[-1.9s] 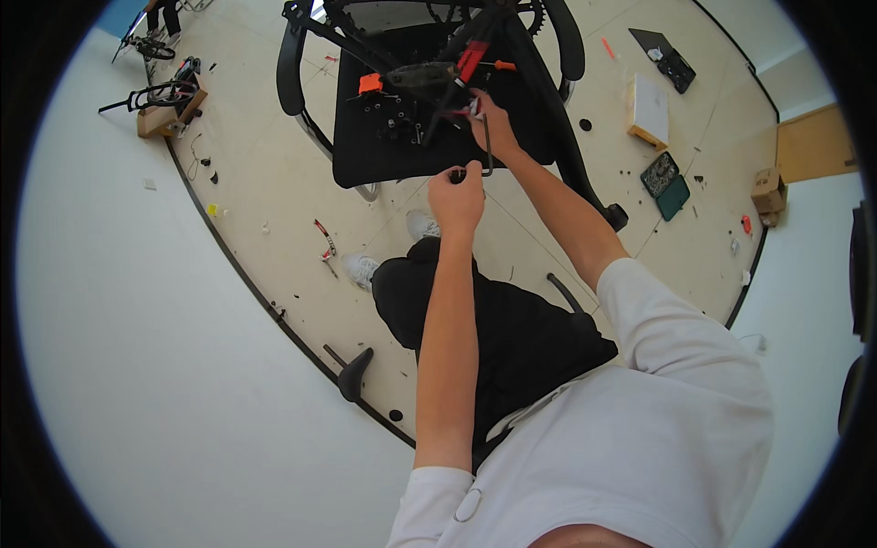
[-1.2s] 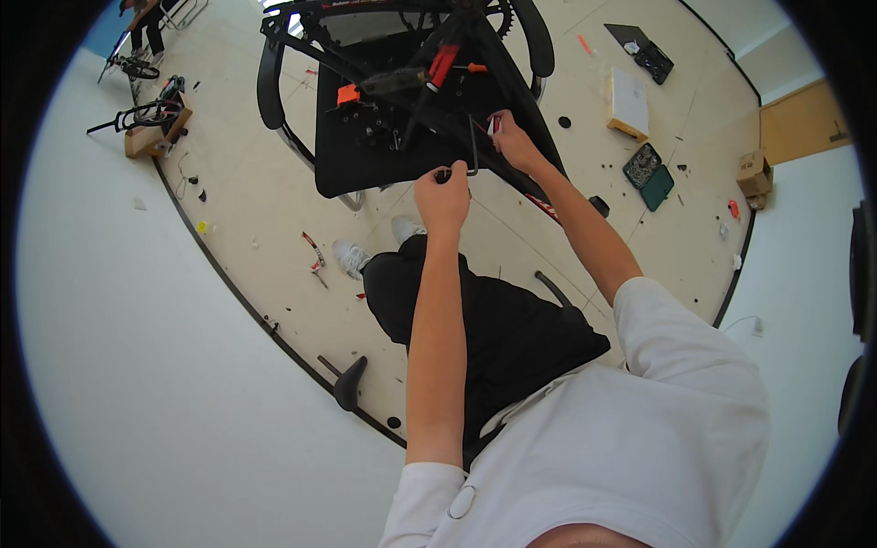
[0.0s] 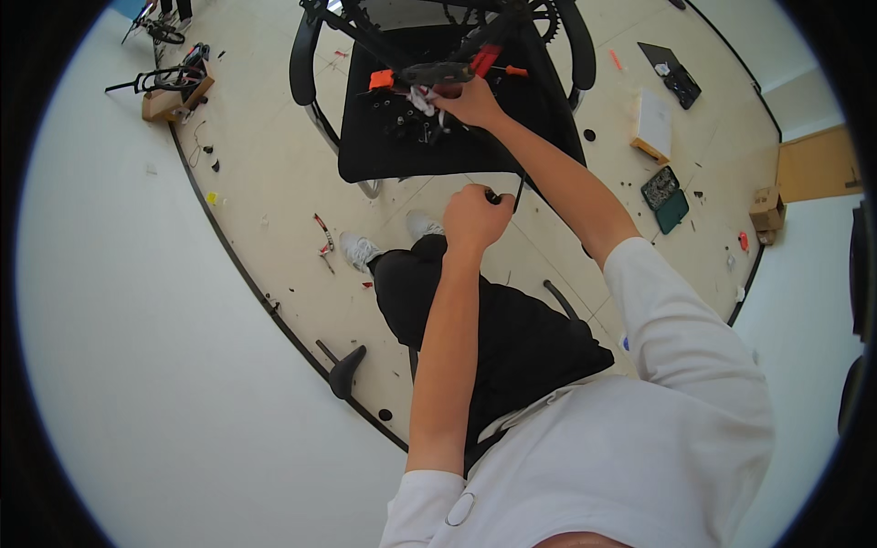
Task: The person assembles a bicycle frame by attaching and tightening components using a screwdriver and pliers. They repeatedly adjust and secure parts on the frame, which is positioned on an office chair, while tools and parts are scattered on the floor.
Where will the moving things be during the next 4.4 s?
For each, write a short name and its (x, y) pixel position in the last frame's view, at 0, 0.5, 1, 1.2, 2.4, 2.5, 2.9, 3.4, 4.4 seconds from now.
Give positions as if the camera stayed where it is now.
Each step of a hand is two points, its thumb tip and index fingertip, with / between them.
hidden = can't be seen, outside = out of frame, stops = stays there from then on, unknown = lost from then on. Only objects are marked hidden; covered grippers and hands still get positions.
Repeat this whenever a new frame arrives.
black L-shaped hex key: (519, 193) (520, 199) (520, 204) (524, 207) (525, 198) (529, 200) (531, 204) (539, 197) (556, 175)
small black bicycle stem: (493, 197) (502, 192) (494, 207) (498, 208) (496, 201) (501, 201) (505, 203) (516, 201) (537, 186)
crumpled white and red sticker wad: (423, 100) (424, 101) (494, 133) (568, 118) stops
left hand: (505, 198)/(491, 213) (514, 193)/(499, 209) (507, 210)/(488, 218) (510, 211)/(491, 215) (513, 204)/(497, 215) (516, 204)/(500, 215) (519, 205)/(503, 213) (527, 201)/(511, 213) (542, 188)/(527, 192)
right hand: (437, 103)/(439, 89) (438, 100)/(442, 93) (505, 134)/(506, 124) (562, 130)/(553, 113) (563, 128)/(572, 110) (561, 122)/(571, 105) (576, 110)/(592, 96) (468, 15)/(466, 9) outside

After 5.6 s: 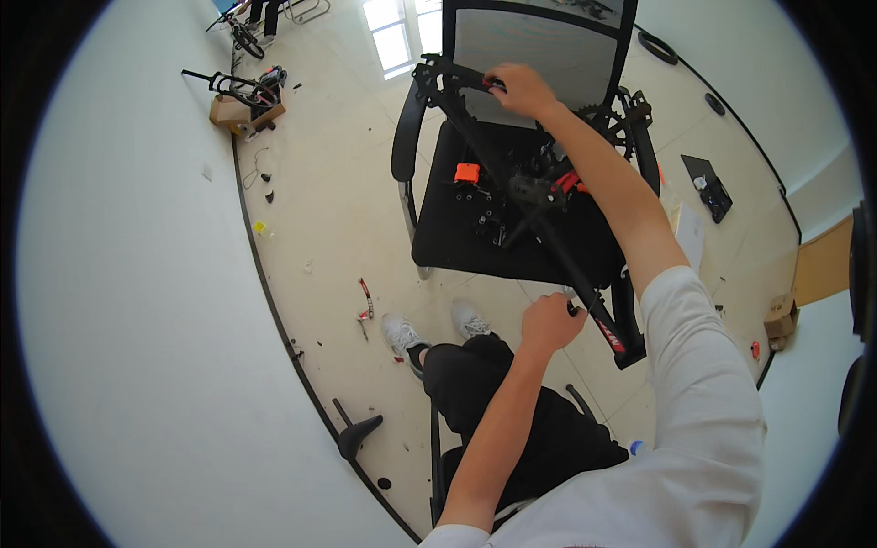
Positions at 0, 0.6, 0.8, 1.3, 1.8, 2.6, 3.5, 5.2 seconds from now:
narrow lettered sticker strip: (496, 85) (483, 75) (478, 75) (499, 79) (526, 94) (526, 98) (635, 235) hidden
right hand: (496, 86)/(495, 83) (486, 77)/(483, 75) (489, 81)/(483, 75) (517, 92)/(504, 78) (542, 103)/(539, 91) (531, 105)/(533, 101) (629, 241)/(635, 237) (556, 168)/(558, 168)

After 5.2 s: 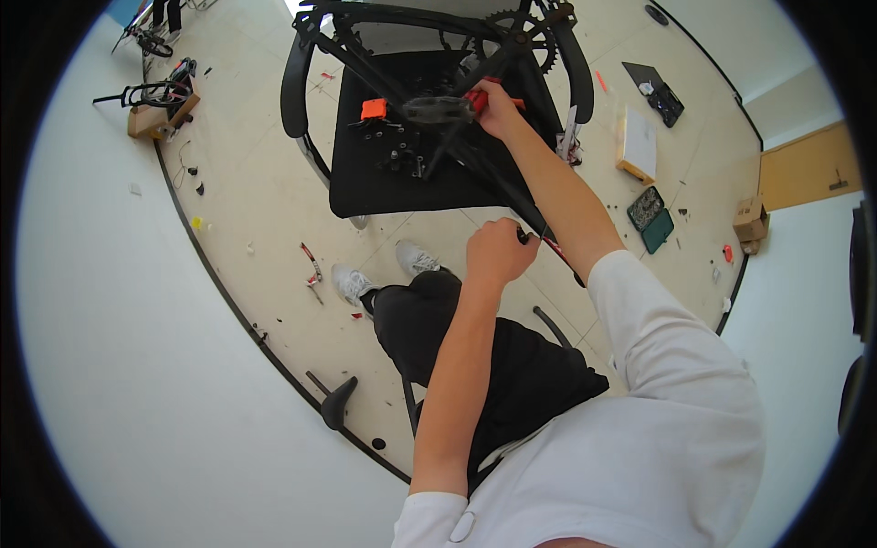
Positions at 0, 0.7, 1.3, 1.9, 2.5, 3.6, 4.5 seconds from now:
black L-shaped hex key: (543, 234) (529, 241) (529, 240) (529, 239) (530, 228) (466, 258) (517, 231)
small black bicycle stem: (523, 236) (510, 240) (541, 237) (505, 244) (508, 241) (423, 224) (484, 253)
left hand: (531, 240)/(515, 246) (522, 239)/(505, 250) (551, 241)/(533, 242) (515, 250)/(496, 253) (527, 219)/(519, 242) (439, 201)/(444, 222) (508, 237)/(497, 256)
right hand: (470, 86)/(473, 85) (463, 111)/(482, 105) (469, 105)/(483, 109) (458, 141)/(465, 142) (535, 206)/(549, 216) (409, 196)/(449, 217) (520, 182)/(528, 208)

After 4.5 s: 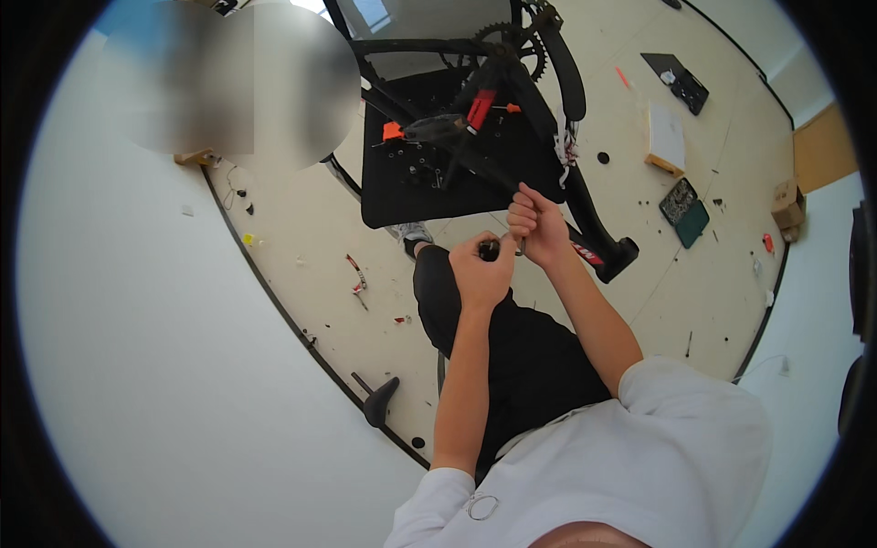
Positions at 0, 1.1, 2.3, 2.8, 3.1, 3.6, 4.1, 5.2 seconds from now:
black L-shaped hex key: (523, 230) hidden (485, 185) (497, 178) (500, 181) (512, 179) (521, 174) (533, 186)
small black bicycle stem: (488, 251) (449, 211) (480, 209) (474, 214) (483, 224) (484, 209) (486, 205) (506, 220)
left hand: (509, 235)/(501, 253) (452, 193)/(462, 210) (495, 207)/(491, 220) (458, 178)/(464, 198) (472, 185)/(477, 202) (499, 196)/(490, 208) (498, 195)/(494, 205) (519, 216)/(505, 213)
right hand: (523, 184)/(532, 207) (458, 123)/(468, 139) (456, 139)/(475, 155) (503, 88)/(530, 116) (503, 89)/(530, 117) (515, 96)/(534, 122) (536, 113)/(531, 130) (527, 155)/(534, 182)

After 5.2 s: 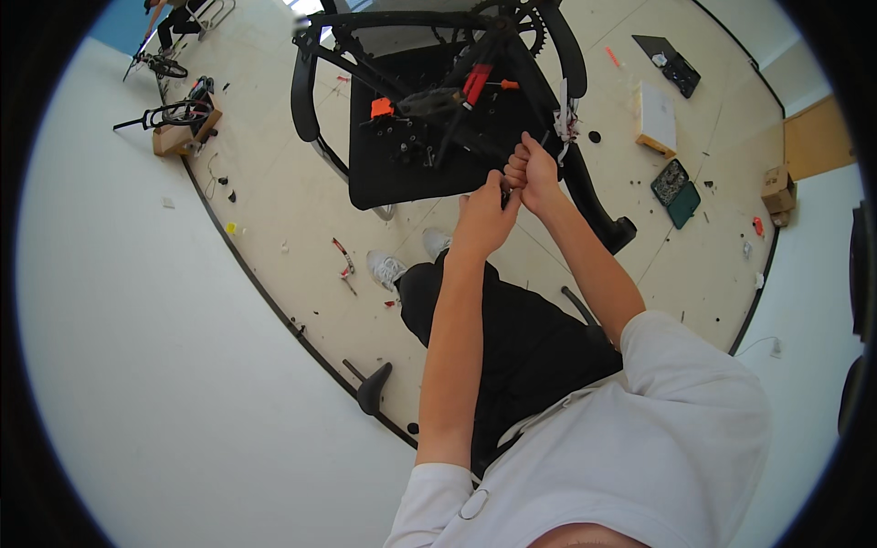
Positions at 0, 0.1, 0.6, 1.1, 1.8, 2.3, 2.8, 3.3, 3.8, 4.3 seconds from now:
black L-shaped hex key: (530, 163) (529, 161) (539, 167) (543, 174) (540, 168) (542, 168) (532, 166) (544, 162) (530, 154) (491, 172)
small black bicycle stem: (504, 199) (506, 200) (506, 202) (515, 208) (517, 207) (510, 203) (500, 206) (503, 196) (503, 205) (492, 216)
left hand: (518, 194)/(502, 191) (518, 195)/(504, 193) (522, 197)/(510, 200) (529, 204)/(515, 203) (534, 201)/(518, 202) (523, 194)/(506, 194) (517, 198)/(500, 199) (514, 180)/(506, 189) (491, 175)/(507, 194) (475, 177)/(492, 203)
right hand: (525, 132)/(532, 159) (521, 131)/(530, 159) (533, 131)/(539, 165) (534, 139)/(546, 170) (530, 130)/(542, 164) (549, 130)/(550, 168) (523, 129)/(534, 168) (549, 130)/(555, 163) (527, 124)/(528, 164) (471, 149)/(496, 177)

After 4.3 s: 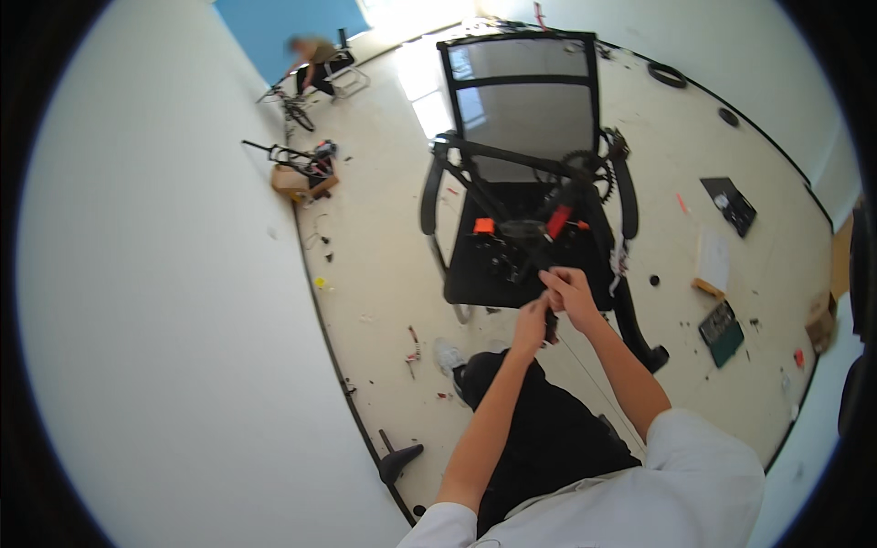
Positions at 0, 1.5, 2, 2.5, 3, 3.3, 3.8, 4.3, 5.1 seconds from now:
black L-shaped hex key: (555, 288) (533, 268) (497, 256) (461, 285) (477, 281) (502, 254) (505, 280) (505, 272) (534, 280)
small black bicycle stem: (550, 326) (522, 321) (506, 319) (505, 317) (504, 316) (503, 315) (507, 332) (498, 319) (520, 321)
left hand: (543, 293)/(552, 316) (522, 293)/(528, 309) (498, 290)/(508, 303) (491, 302)/(488, 301) (478, 286)/(491, 287) (491, 279)/(508, 287) (511, 303)/(511, 320) (499, 288)/(502, 301) (527, 296)/(524, 323)
right hand: (544, 268)/(558, 292) (532, 238)/(542, 262) (491, 256)/(497, 268) (452, 277)/(460, 287) (474, 278)/(482, 294) (491, 253)/(496, 266) (488, 257)/(506, 280) (488, 232)/(507, 254) (525, 226)/(539, 252)

